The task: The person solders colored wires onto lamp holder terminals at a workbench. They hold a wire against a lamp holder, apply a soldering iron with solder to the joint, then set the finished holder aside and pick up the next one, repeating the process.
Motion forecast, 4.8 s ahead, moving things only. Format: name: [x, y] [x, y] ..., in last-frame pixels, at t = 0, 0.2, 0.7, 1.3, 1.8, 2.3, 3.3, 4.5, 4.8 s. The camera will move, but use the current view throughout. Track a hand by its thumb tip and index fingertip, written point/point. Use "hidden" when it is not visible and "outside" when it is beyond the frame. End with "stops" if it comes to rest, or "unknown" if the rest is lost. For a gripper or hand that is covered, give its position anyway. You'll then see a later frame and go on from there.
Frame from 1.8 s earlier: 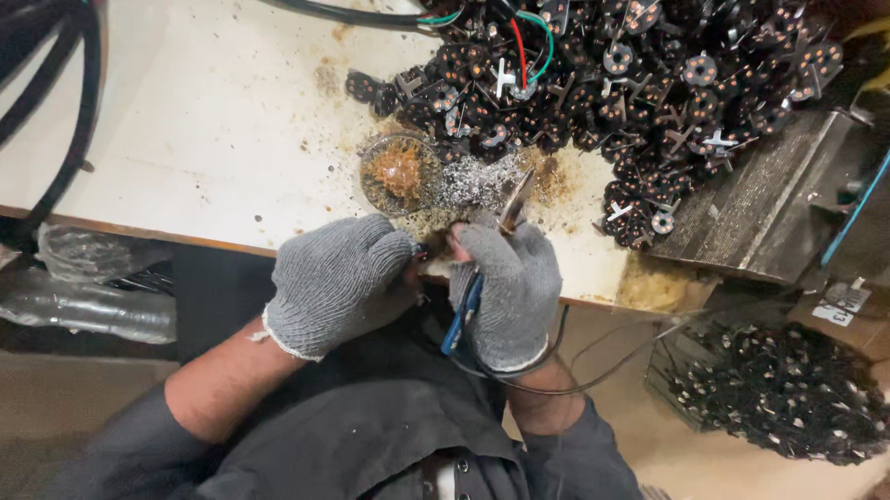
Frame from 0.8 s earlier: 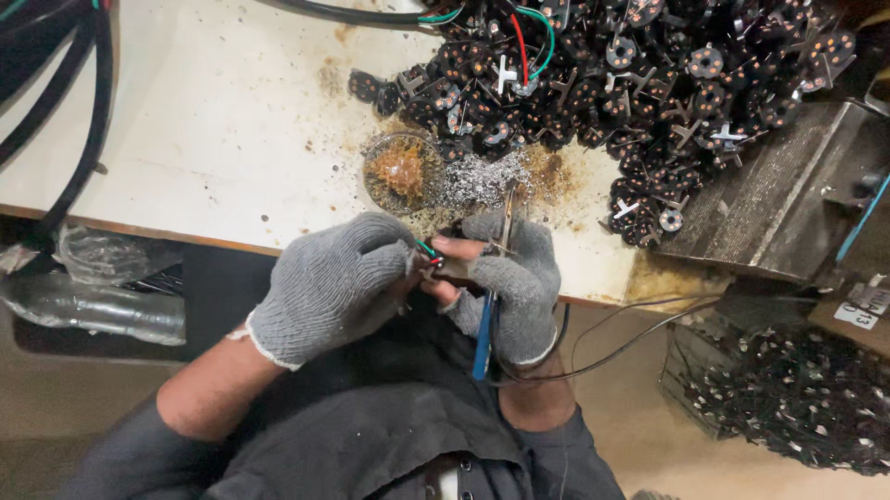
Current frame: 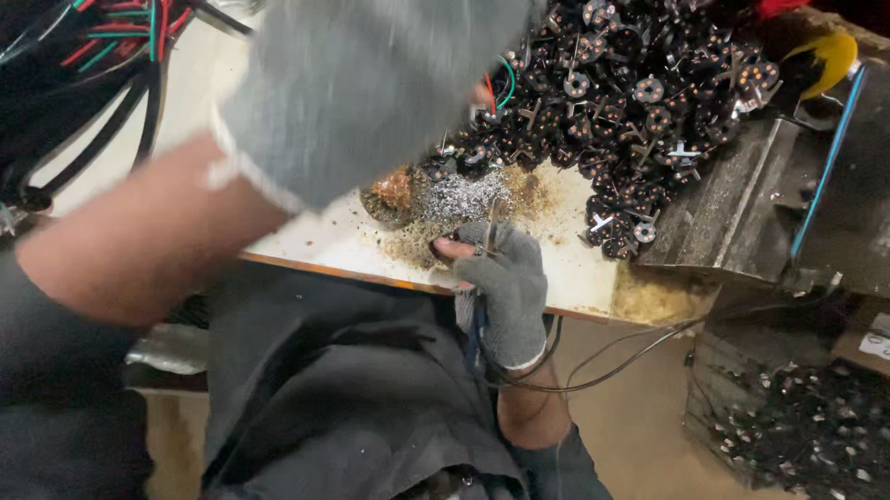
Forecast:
blue-handled soldering iron: [484, 289] [474, 276] [459, 266] [510, 270] [502, 274] [504, 309] [504, 270] [475, 265] [470, 267]
black cable with attached lamp holder: [477, 76] [498, 7] [498, 7] hidden hidden hidden hidden hidden hidden
black cable with red and green wires: [152, 118] [152, 118] [133, 97] [403, 285] [418, 270] [399, 270] [411, 265] [329, 190] [330, 195]
round black lamp holder with metal bracket: [438, 249] [434, 245] [424, 237] [440, 239] [440, 239] [440, 239] [440, 239] [436, 238] [426, 241]
right hand: [462, 255]/[477, 238] [457, 253]/[473, 235] [416, 237]/[428, 219] [444, 281]/[498, 247] [438, 275]/[452, 254] [434, 295]/[442, 286] [439, 278]/[500, 247] [437, 247]/[452, 252] [426, 251]/[445, 249]

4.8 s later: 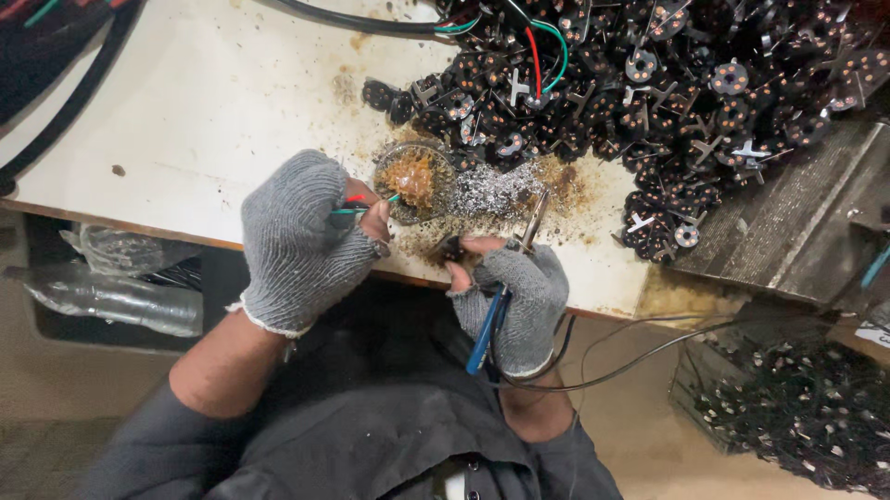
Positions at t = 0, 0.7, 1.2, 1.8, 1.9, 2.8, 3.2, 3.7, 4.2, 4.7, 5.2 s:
blue-handled soldering iron: [503, 289] [509, 318] [500, 341] [487, 344] [488, 345] [487, 344] [494, 346] [492, 345] [495, 346] [499, 347] [498, 339]
black cable with red and green wires: [345, 207] [427, 273] [432, 269] [430, 268] stops
left hand: [384, 207]/[356, 207] [428, 290]/[408, 273] [429, 283]/[412, 268] [425, 286]/[408, 268] [427, 286]/[407, 270] [425, 285]/[408, 267] [423, 285]/[410, 263] [425, 284]/[411, 263] [423, 284]/[406, 269] [419, 289]/[408, 266] [418, 290]/[406, 267]
right hand: [453, 265]/[475, 265] [473, 348]/[488, 285] [473, 324]/[477, 309] [457, 333]/[460, 315] [457, 333]/[461, 315] [462, 332]/[468, 311] [468, 333]/[470, 316] [462, 328]/[464, 309] [464, 333]/[467, 310] [470, 336]/[477, 313] [473, 337]/[480, 311]

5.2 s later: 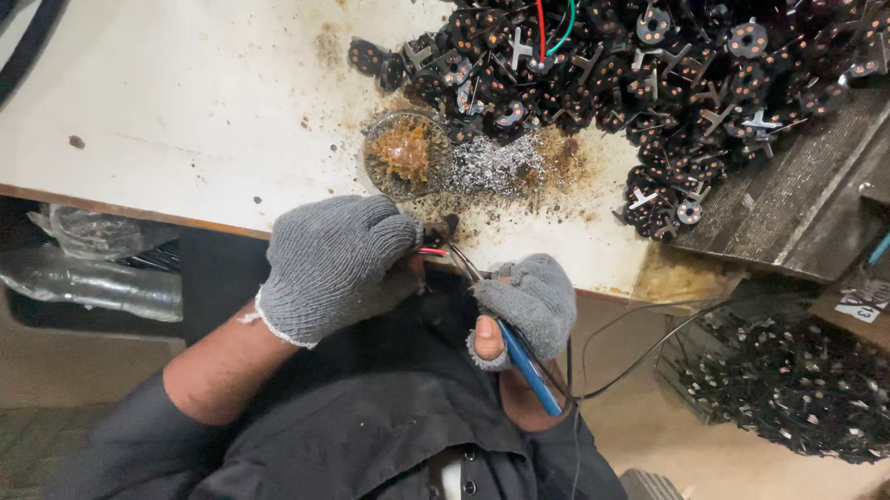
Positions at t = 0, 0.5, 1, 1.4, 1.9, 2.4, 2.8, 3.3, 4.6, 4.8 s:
blue-handled soldering iron: [501, 322] [519, 307] [512, 286] [513, 277] [532, 287] [526, 318] [547, 279] [554, 275] [526, 311] [536, 318]
black cable with red and green wires: [420, 250] [426, 254] [425, 263] [425, 263] [433, 282] [423, 303] [317, 147] [330, 143] [394, 312] [416, 323]
round black lamp holder with metal bracket: [432, 236] [435, 239] [434, 264] [436, 246] [444, 249] [435, 250] [347, 83] [355, 89] [436, 273] [453, 282]
left hand: [414, 272]/[400, 247] [422, 272]/[406, 254] [421, 276]/[399, 266] [418, 278]/[403, 261] [431, 295]/[421, 274] [426, 321]/[412, 309] [356, 165]/[332, 170] [368, 167]/[340, 165] [411, 361]/[393, 337] [435, 361]/[417, 345]
right hand: [474, 320]/[481, 293] [483, 311]/[494, 282] [454, 276]/[478, 257] [441, 280]/[481, 254] [456, 291]/[532, 260] [450, 305]/[512, 281] [480, 256]/[556, 255] [479, 250]/[555, 253] [459, 304]/[474, 267] [479, 305]/[480, 278]

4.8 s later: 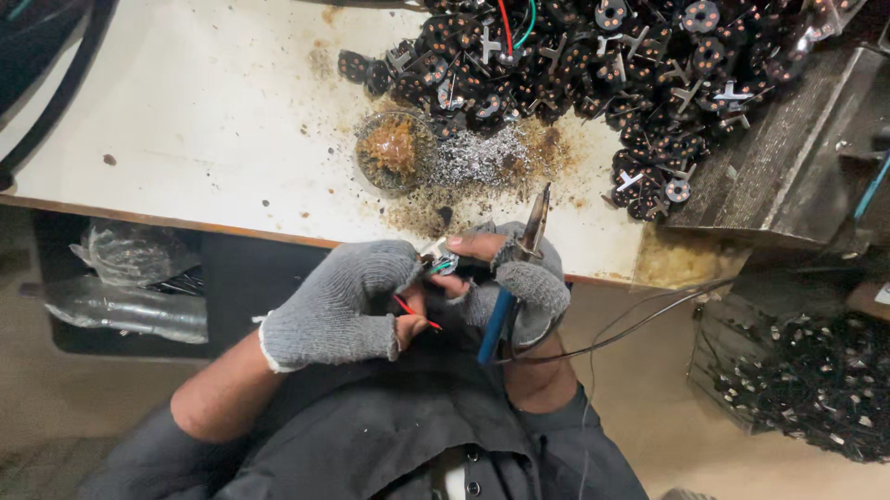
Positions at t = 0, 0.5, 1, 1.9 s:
blue-handled soldering iron: [512, 278] [472, 255] [468, 248] [475, 263]
black cable with red and green wires: [403, 292] [399, 234] [399, 227] [401, 218]
round black lamp holder with metal bracket: [441, 260] [420, 226] [412, 217] [410, 216]
left hand: [422, 325]/[407, 313] [403, 263]/[384, 247] [403, 251]/[383, 232] [406, 236]/[388, 227]
right hand: [457, 268]/[459, 246] [425, 239]/[434, 233] [413, 239]/[428, 222] [424, 265]/[441, 241]

